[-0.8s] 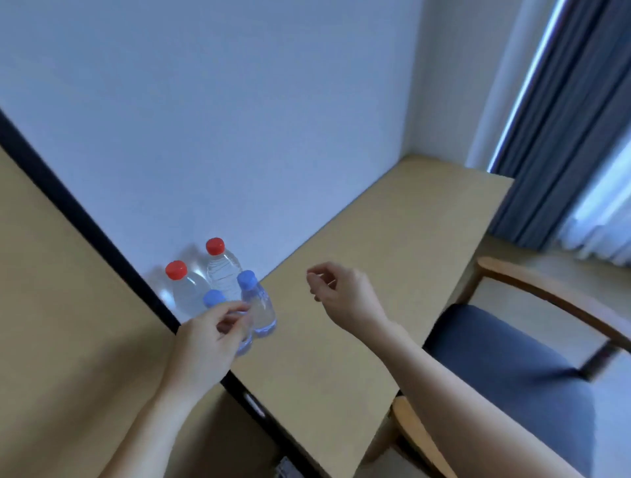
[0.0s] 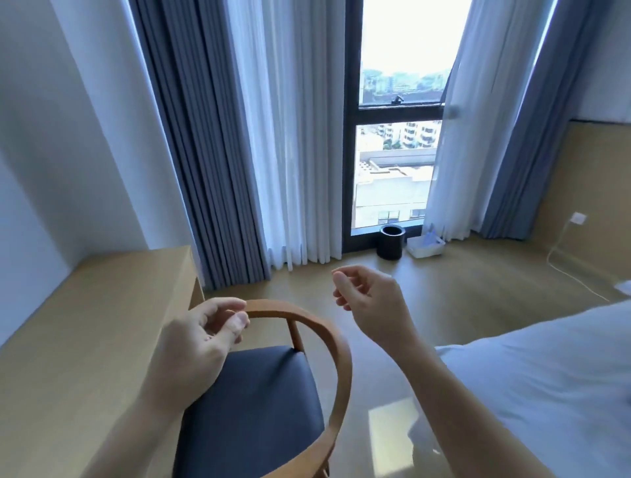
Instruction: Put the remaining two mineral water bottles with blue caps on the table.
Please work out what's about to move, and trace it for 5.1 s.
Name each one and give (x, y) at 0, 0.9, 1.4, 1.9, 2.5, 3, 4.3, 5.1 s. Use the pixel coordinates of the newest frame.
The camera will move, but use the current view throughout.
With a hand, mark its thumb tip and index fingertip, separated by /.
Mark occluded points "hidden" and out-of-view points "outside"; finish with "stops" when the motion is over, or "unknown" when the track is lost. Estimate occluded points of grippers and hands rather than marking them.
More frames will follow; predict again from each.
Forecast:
slim smooth water bottle with plain blue cap: hidden hidden hidden (427, 240) (427, 240) (427, 240) hidden (421, 216)
ribbed water bottle with blue logo cap: hidden hidden hidden (432, 238) (432, 238) (432, 238) (430, 237) (435, 213)
left hand: (244, 317)/(249, 310) (429, 229)/(431, 227) (412, 183)/(415, 182) (429, 164)/(431, 164) (440, 154)/(443, 152) (437, 155)/(439, 154) (429, 235)/(426, 235) (422, 212)/(420, 211)
right hand: (335, 275)/(330, 279) (480, 239)/(478, 239) (443, 185)/(441, 185) (459, 167)/(458, 166) (465, 159)/(463, 159) (458, 158)/(456, 160) (432, 231)/(432, 231) (437, 207)/(437, 207)

